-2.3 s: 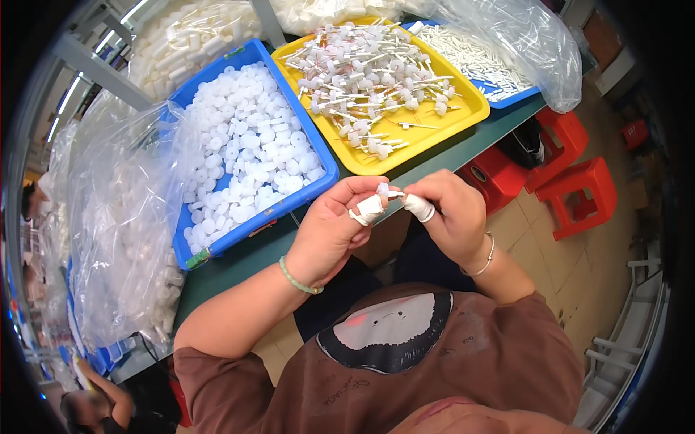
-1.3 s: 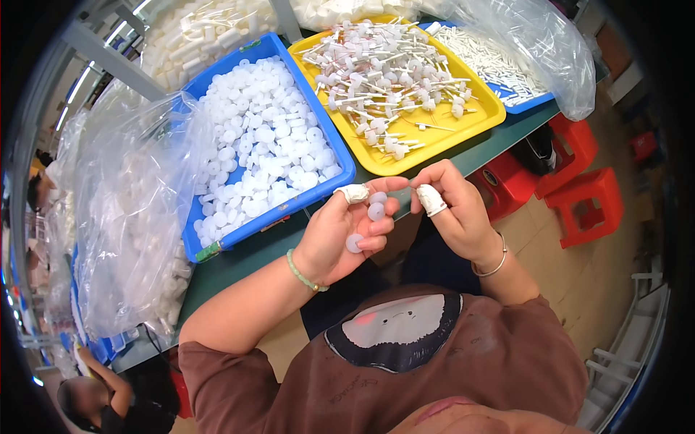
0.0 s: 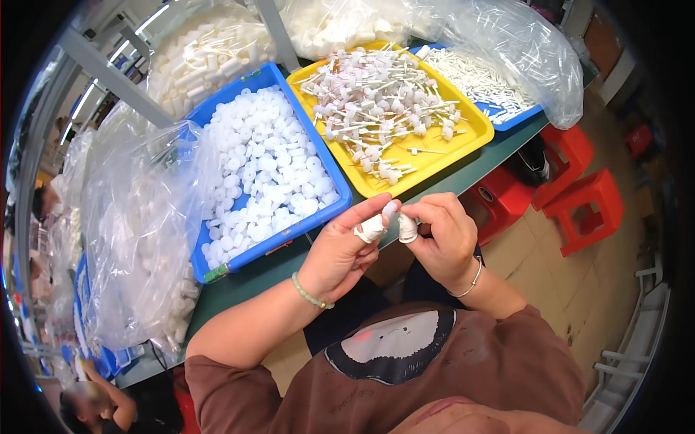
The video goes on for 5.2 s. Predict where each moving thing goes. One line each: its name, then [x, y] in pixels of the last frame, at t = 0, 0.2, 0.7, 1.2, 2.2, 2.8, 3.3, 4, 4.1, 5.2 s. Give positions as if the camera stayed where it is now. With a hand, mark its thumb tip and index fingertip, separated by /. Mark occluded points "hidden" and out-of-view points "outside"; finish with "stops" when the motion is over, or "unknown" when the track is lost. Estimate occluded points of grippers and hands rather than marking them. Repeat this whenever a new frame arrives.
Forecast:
translucent round plastic cap: [390, 209] [389, 212] [387, 211] [396, 221] [393, 218] [391, 218] [394, 224] [393, 223] [386, 217] [386, 218]
thin white stem with collar: hidden hidden [427, 228] [434, 229] [428, 228] [422, 224] [421, 226] [420, 229] [413, 226] [413, 226]
left hand: [382, 221]/[390, 199] [383, 226]/[386, 197] [383, 228]/[385, 196] [392, 238]/[390, 201] [390, 234]/[390, 199] [391, 233]/[392, 207] [391, 239]/[392, 217] [391, 232]/[390, 216] [386, 228]/[387, 212] [382, 224]/[392, 208]
right hand: [402, 222]/[411, 210] [399, 226]/[405, 212] [406, 227]/[412, 212] [417, 232]/[416, 216] [406, 229]/[405, 216] [407, 232]/[406, 212] [409, 237]/[409, 236] [497, 101]/[489, 84] [479, 91]/[465, 71] [494, 93]/[487, 85]

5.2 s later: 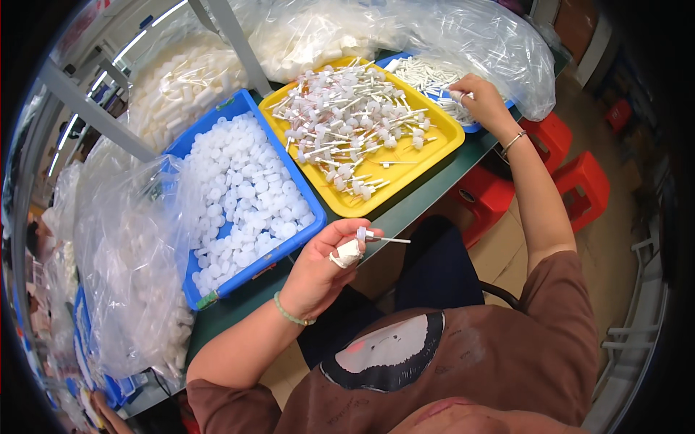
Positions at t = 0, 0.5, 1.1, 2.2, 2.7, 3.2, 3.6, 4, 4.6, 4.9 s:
small white plastic sleeve: hidden [412, 226] [389, 235] hidden hidden hidden hidden hidden hidden hidden
left hand: [357, 240]/[366, 224] [354, 235]/[361, 223] [367, 248]/[366, 225] [361, 251]/[383, 240] [346, 234]/[362, 217] stops
right hand: [462, 95]/[454, 88] [421, 237]/[419, 228] [398, 241]/[397, 230] [398, 158]/[394, 154] [405, 178]/[395, 167] [401, 248]/[383, 232] [400, 247]/[381, 229] [402, 247]/[384, 226] [396, 248]/[380, 226] [399, 245]/[387, 222]

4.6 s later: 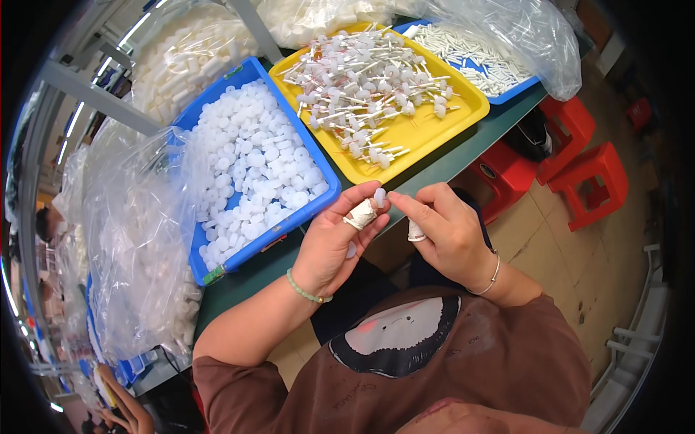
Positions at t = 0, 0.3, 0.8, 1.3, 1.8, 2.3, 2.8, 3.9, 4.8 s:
translucent round plastic cap: [379, 197] [382, 198] [385, 202] [386, 203] [395, 220] [390, 218] [379, 220] [375, 203] [382, 203]
thin white stem with collar: hidden hidden hidden [399, 206] [405, 214] [411, 222] [401, 219] [399, 202] hidden
left hand: [367, 206]/[374, 187] [371, 208]/[376, 187] [376, 215]/[382, 190] [377, 211]/[383, 197] [392, 227]/[393, 212] [386, 221]/[389, 211] [373, 219]/[376, 211] [367, 205]/[374, 196] [372, 211]/[379, 193]
right hand: [416, 222]/[400, 197] [419, 219]/[407, 193] [408, 216]/[402, 193] [400, 215]/[403, 199] [401, 233]/[406, 215] [495, 77]/[489, 61] [484, 75]/[475, 67] [429, 214]/[423, 196] [404, 216]/[393, 198]

